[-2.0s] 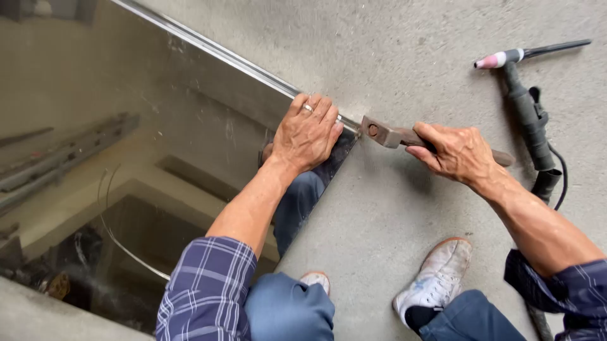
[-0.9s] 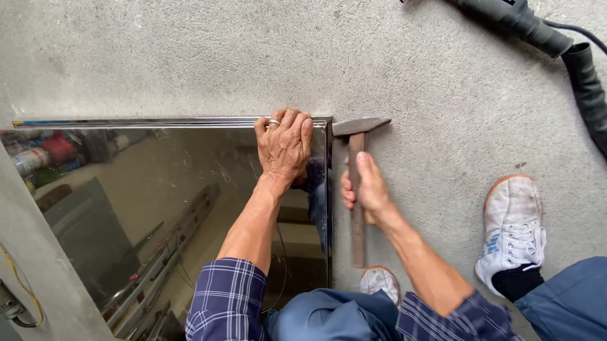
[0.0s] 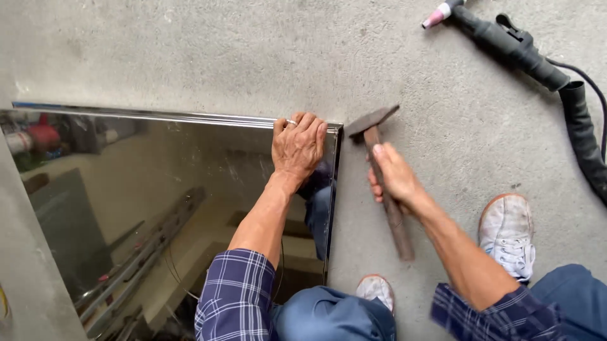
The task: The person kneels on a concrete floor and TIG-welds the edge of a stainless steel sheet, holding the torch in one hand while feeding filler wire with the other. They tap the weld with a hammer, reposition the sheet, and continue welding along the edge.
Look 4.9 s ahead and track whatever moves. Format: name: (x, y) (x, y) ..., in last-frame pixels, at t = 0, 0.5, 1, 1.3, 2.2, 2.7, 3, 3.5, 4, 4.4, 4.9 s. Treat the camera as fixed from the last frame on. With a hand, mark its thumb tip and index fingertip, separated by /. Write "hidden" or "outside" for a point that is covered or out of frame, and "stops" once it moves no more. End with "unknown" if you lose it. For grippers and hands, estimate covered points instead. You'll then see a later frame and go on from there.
wooden-handled hammer: (381, 169) (400, 96) (410, 208) (406, 194) stops
black TIG welding torch with pink nozzle: (503, 43) (503, 43) (503, 43) (495, 50) (468, 78) (427, 150) (407, 134) (401, 134) stops
thin curved filler wire: (185, 287) (185, 287) (185, 287) (185, 287) (255, 323) (292, 297) (299, 290) (302, 282) stops
left hand: (326, 125)/(320, 130) (322, 126)/(314, 133) (313, 129)/(297, 119) (258, 198)/(237, 203) (285, 230)/(278, 227) (328, 174)/(323, 165) (355, 159)/(361, 156) (364, 135)/(373, 137) (365, 132)/(368, 128) stops
right hand: (376, 148)/(369, 159) (379, 98)/(383, 103) (398, 189)/(395, 172) unknown

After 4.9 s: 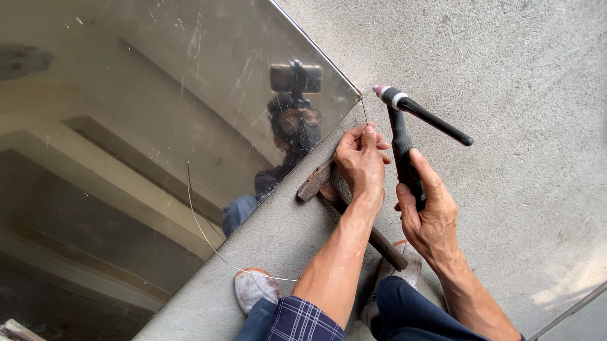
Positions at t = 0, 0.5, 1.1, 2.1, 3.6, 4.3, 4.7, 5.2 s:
black TIG welding torch with pink nozzle: (403, 152) (392, 151) (387, 152) (378, 152) (380, 149) (386, 150) stops
right hand: (403, 185)/(417, 154) (400, 184)/(420, 151) (398, 183)/(418, 149) (391, 185)/(406, 145) (393, 179)/(400, 142) (398, 182)/(419, 142) (397, 182)/(414, 142) (399, 180)/(410, 141)

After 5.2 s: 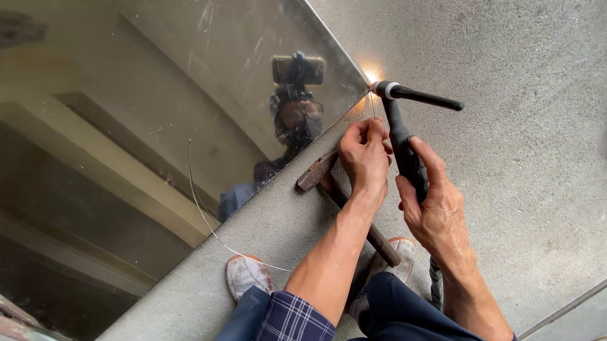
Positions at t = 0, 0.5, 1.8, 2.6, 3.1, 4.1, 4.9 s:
black TIG welding torch with pink nozzle: (402, 142) (452, 138) (433, 143) (411, 139) (405, 142) stops
thin curved filler wire: (237, 254) (194, 165) (257, 239) (230, 226) stops
left hand: (375, 123)/(378, 121) (382, 62)/(381, 84) (359, 136)/(361, 153) (354, 133)/(355, 150) stops
right hand: (403, 177)/(418, 138) (443, 174)/(490, 133) (431, 179)/(467, 140) (409, 176)/(438, 138) (403, 176)/(424, 139) (402, 175)/(420, 138) (400, 176)/(413, 141)

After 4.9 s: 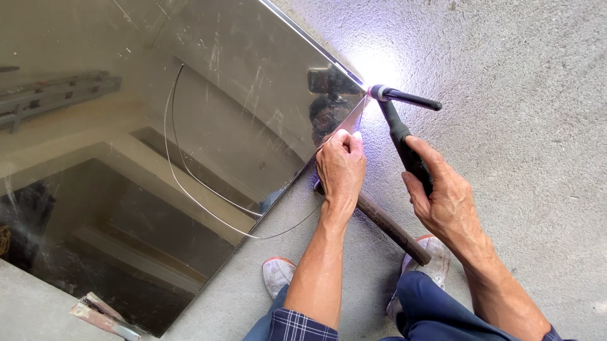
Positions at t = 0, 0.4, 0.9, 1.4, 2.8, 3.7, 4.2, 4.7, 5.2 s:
black TIG welding torch with pink nozzle: (402, 139) (404, 139) (403, 139) (408, 138) (418, 137) (403, 141) (402, 140) (409, 138) (403, 140)
right hand: (405, 175)/(412, 140) (411, 173)/(430, 131) (409, 172)/(418, 134) (412, 172)/(429, 131) (422, 171)/(441, 130) (409, 175)/(420, 139) (410, 175)/(419, 139) (415, 172)/(429, 133) (410, 172)/(415, 139)

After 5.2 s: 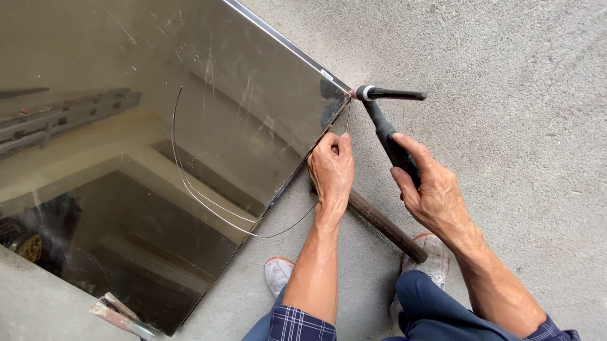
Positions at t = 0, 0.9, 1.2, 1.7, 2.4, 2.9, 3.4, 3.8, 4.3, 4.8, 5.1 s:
black TIG welding torch with pink nozzle: (388, 138) (460, 121) (469, 122) (509, 106) (534, 101) outside hidden hidden hidden hidden hidden
thin curved filler wire: (249, 233) (209, 223) (204, 137) outside outside outside outside outside hidden hidden hidden
left hand: (345, 138)/(347, 153) (355, 135)/(349, 138) (364, 116)/(365, 117) (169, 167)/(172, 188) (127, 222)/(128, 225) outside outside outside unknown
right hand: (397, 169)/(399, 137) (454, 158)/(492, 110) (462, 160)/(506, 109) (518, 132)/(545, 73) (540, 140)/(537, 109) outside unknown

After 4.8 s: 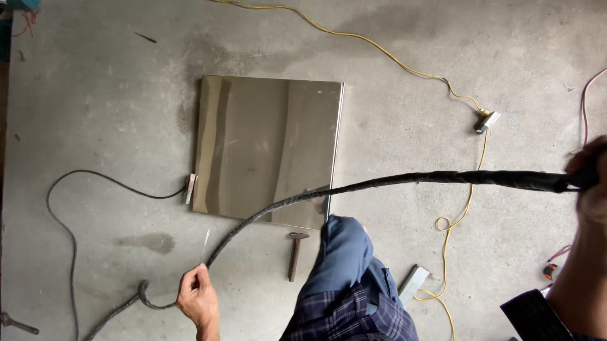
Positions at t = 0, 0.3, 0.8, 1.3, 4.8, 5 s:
wooden-handled hammer: (295, 254) (295, 254) (295, 254) (295, 254) (319, 144) (356, 108)
black TIG welding torch with pink nozzle: (590, 172) (499, 114) (438, 70) (391, 71) (402, 50) (402, 50)
thin curved filler wire: (205, 251) (256, 214) (287, 141) (344, 102) (294, 133) (294, 133)
left hand: (203, 269)/(201, 270) (253, 229)/(255, 236) (302, 116)/(302, 115) (347, 106)/(347, 107) (322, 154)/(319, 148) (342, 106)/(344, 101)
right hand: (606, 153)/(586, 150) (495, 143)/(505, 121) (450, 83)/(447, 74) (398, 80)/(399, 71) (349, 120)/(335, 104) (363, 118)/(359, 109)

